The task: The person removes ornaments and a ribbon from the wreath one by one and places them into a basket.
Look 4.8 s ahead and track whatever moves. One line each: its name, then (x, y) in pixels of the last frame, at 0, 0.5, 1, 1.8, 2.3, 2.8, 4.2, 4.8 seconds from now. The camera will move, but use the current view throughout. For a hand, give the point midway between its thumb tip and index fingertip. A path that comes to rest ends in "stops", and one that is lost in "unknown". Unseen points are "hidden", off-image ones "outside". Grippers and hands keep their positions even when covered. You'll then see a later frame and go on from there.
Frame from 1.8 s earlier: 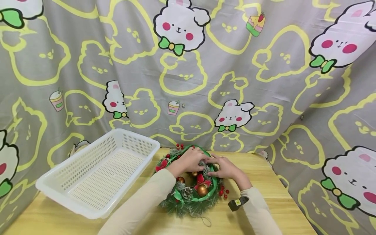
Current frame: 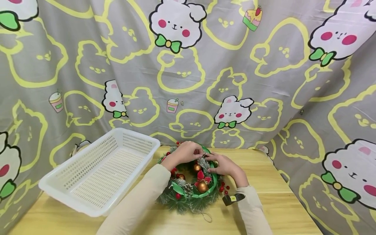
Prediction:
small gold ball ornament: (197, 167) (196, 160) (188, 153) (143, 135) (127, 140) (122, 147) (126, 158) (126, 158)
left hand: (202, 157) (198, 151) (190, 143) (143, 123) (125, 131) (118, 138) (130, 130) (171, 122)

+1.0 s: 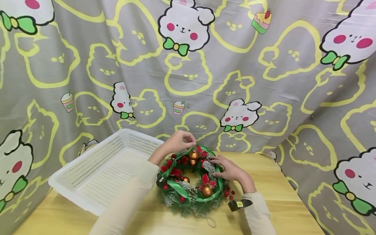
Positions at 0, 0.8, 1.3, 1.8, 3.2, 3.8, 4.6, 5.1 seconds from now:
small gold ball ornament: (194, 155) (150, 136) (134, 141) (128, 147) (133, 158) stops
left hand: (196, 145) (149, 125) (132, 131) (125, 138) (136, 131) (177, 124) (198, 152) (195, 160)

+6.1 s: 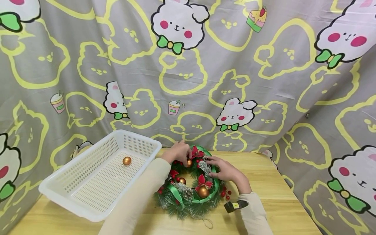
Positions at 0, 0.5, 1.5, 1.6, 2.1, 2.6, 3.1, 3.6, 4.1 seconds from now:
small gold ball ornament: (189, 162) (189, 160) (191, 151) (191, 148) (190, 144) (184, 137) (175, 135) (161, 123) (143, 115)
left hand: (189, 164) (190, 163) (190, 153) (190, 151) (191, 145) (184, 139) (175, 136) (161, 125) (143, 115)

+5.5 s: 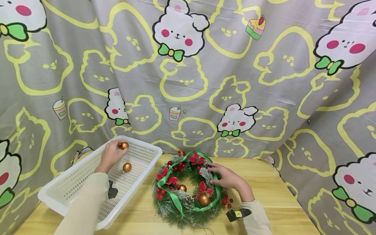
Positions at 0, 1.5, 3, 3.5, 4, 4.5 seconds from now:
small gold ball ornament: (124, 146) (124, 156) stops
left hand: (124, 147) (123, 157) (150, 128) (186, 132) (205, 156) (210, 181)

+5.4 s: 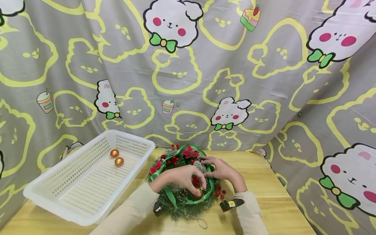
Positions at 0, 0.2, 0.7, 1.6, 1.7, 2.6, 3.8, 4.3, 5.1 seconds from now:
small gold ball ornament: (199, 193) (199, 192) (198, 192) (199, 187) (199, 186) (177, 156) (131, 135) (119, 141) (123, 148)
left hand: (203, 194) (203, 194) (201, 195) (203, 190) (202, 188) (180, 157) (133, 135) (120, 141) (124, 148)

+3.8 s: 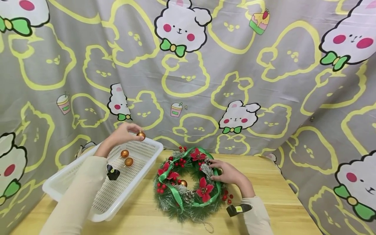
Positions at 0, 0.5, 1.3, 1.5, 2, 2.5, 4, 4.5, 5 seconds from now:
small gold ball ornament: (140, 136) (129, 142) (132, 148) (132, 150) (133, 152) stops
left hand: (142, 136) (130, 141) (134, 149) (134, 150) (135, 153) (135, 149) (191, 170) (188, 182) (185, 186)

